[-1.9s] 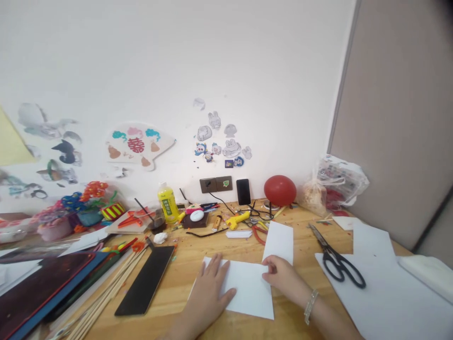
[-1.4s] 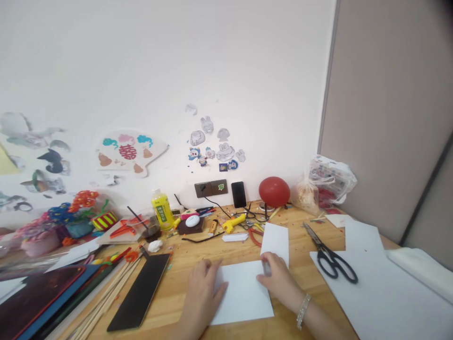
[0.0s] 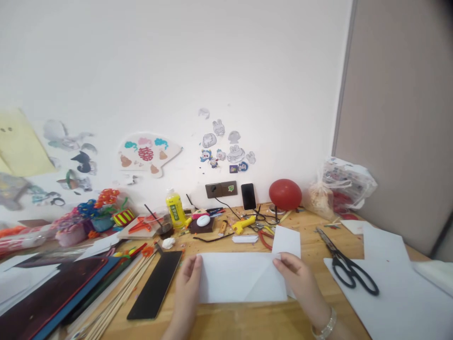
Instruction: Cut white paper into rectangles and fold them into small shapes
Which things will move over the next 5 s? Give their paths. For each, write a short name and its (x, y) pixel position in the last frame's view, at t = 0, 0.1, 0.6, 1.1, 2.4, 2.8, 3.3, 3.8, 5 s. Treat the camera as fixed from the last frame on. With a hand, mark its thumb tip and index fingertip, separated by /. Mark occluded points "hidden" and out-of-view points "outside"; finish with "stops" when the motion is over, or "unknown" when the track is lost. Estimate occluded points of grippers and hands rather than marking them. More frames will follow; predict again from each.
creased white paper sheet: (242, 278) (242, 277) (242, 276) (230, 282) (240, 308) (242, 311) (250, 319) (253, 326) (248, 317)
left hand: (203, 257)/(202, 261) (203, 258)/(202, 261) (202, 254)/(203, 245) (217, 265)/(213, 254) (216, 262)/(222, 257) (220, 264)/(228, 261) (232, 272)/(241, 273) (241, 278)/(249, 283) (233, 271)/(238, 273)
right hand: (272, 259)/(277, 269) (273, 259)/(277, 269) (275, 295)/(261, 288) outside (250, 294)/(260, 305) (250, 290)/(259, 305) (256, 276)/(264, 294) (253, 286)/(256, 291) (256, 279)/(254, 299)

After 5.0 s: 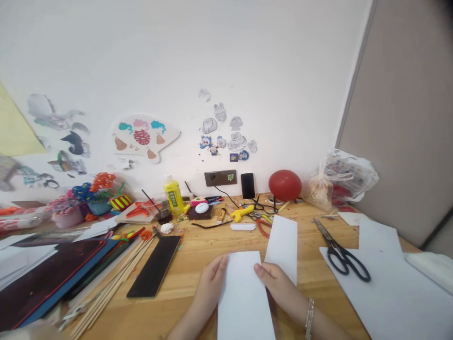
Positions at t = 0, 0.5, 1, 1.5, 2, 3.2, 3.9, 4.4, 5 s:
creased white paper sheet: (244, 298) (245, 299) (240, 295) (233, 289) (223, 281) (223, 274) (223, 261) (234, 269) (258, 254)
left hand: (230, 256)/(236, 258) (231, 257)/(237, 259) (221, 251)/(227, 251) (209, 246)/(214, 245) (191, 242)/(196, 243) (189, 242)/(192, 244) (195, 253)/(228, 250) (226, 282)/(235, 247) (246, 302)/(238, 247)
right hand: (253, 264)/(250, 282) (253, 264)/(255, 286) (246, 279)/(261, 299) (245, 289)/(261, 307) (245, 287)/(264, 303) (248, 268)/(264, 286) (253, 263)/(259, 285) (247, 282)/(249, 282) (259, 280)/(248, 265)

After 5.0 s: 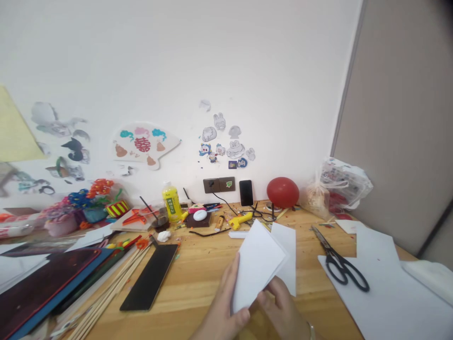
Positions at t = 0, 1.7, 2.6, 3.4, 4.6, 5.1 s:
creased white paper sheet: (257, 263) (245, 269) (249, 271) (239, 257) (196, 205) (222, 213)
left hand: (245, 314)/(236, 256) (205, 257)/(230, 264) (228, 267)/(221, 255) (217, 257)/(210, 249) (169, 208)/(166, 200) (194, 212)/(190, 203)
right hand: (257, 291)/(247, 274) (282, 245)/(279, 250) (282, 245)/(279, 252) (336, 262)/(335, 262) unknown

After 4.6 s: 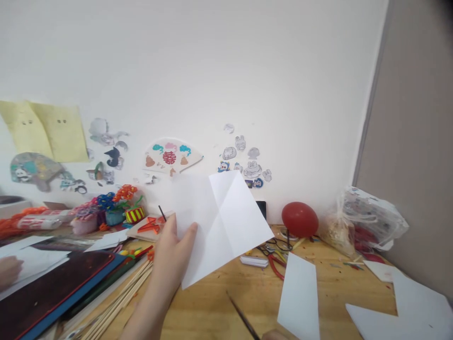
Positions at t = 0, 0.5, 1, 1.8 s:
creased white paper sheet: (218, 222) (244, 233) (253, 240) (259, 236)
left hand: (195, 222)/(191, 213) (218, 229)/(213, 219) (227, 233)/(220, 220) (232, 237)/(220, 218)

